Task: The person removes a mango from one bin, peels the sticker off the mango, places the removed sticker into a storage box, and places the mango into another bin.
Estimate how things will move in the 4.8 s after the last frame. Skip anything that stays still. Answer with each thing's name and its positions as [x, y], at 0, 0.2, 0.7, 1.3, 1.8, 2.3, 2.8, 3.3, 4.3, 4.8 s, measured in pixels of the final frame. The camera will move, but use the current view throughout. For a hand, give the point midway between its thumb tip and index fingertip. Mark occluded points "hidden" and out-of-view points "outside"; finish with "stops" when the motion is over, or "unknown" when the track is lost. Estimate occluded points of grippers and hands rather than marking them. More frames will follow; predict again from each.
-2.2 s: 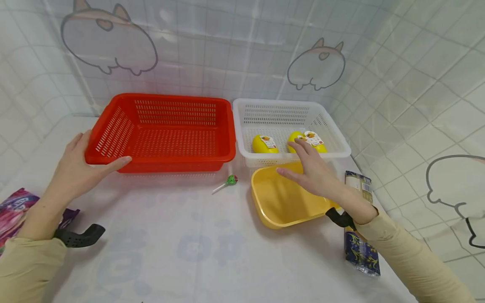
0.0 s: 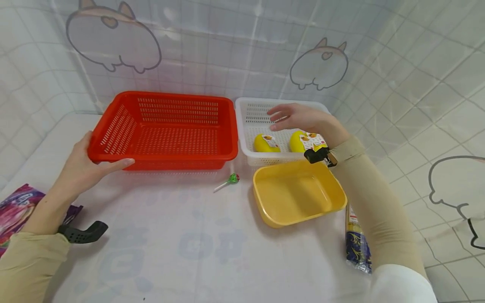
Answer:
right hand: [262, 121] [259, 122] [257, 126] [257, 127] [257, 135] [258, 141] [256, 144] [255, 145] [257, 142] [259, 137]

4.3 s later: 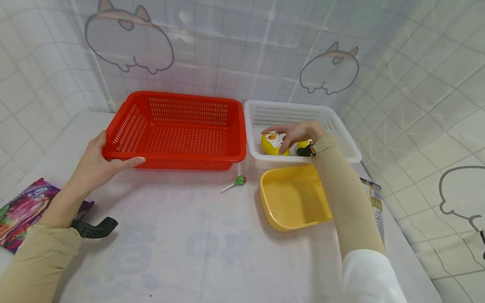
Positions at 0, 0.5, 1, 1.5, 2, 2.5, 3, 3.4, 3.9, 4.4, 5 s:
yellow mango: [274, 144] [278, 141] [280, 140] [283, 138] [284, 135] [288, 133] [291, 133] [289, 132] [287, 136] [286, 139] [283, 141]
white fruit sticker: [276, 139] [279, 135] [280, 134] [282, 131] [283, 128] [288, 125] [291, 124] [290, 125] [289, 127] [288, 130] [286, 134]
right hand: [265, 144] [267, 140] [268, 138] [270, 135] [272, 132] [276, 128] [279, 127] [279, 126] [277, 128] [276, 129] [273, 133]

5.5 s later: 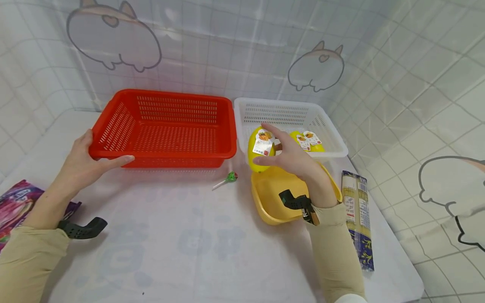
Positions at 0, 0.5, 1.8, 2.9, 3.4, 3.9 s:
yellow mango: [261, 150] [249, 160] [211, 202] [203, 215] stops
white fruit sticker: [264, 143] [252, 154] [212, 194] [202, 207] [206, 207] [207, 207]
left hand: [107, 141] [109, 143] [103, 143] [97, 141] [110, 127] [167, 172]
right hand: [250, 141] [238, 153] [196, 197] [188, 211] [193, 208] [198, 210]

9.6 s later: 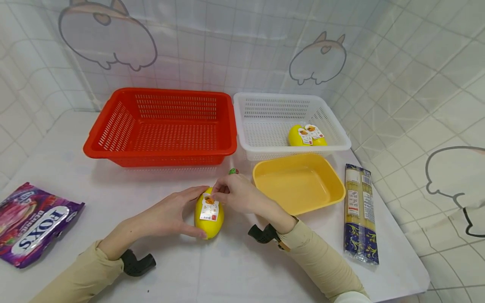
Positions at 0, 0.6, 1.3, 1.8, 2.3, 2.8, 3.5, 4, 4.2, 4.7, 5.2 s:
white fruit sticker: [210, 207] [208, 205] [214, 201] [217, 196] [219, 189] [228, 183] [232, 182] [243, 179] [250, 178] [264, 177] [270, 184]
right hand: [205, 199] [206, 197] [209, 194] [211, 190] [216, 184] [225, 180] [229, 182] [240, 180] [246, 179] [261, 177] [267, 183]

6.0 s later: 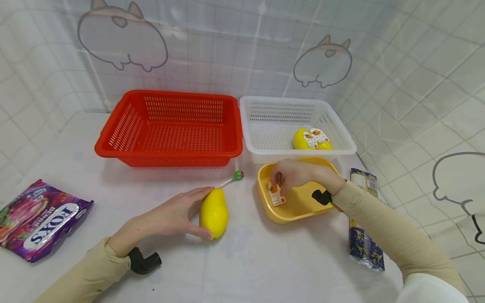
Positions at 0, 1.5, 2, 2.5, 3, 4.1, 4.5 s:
right hand: [271, 193] [273, 195] [274, 195] [277, 195] [279, 195] [286, 191] [277, 191]

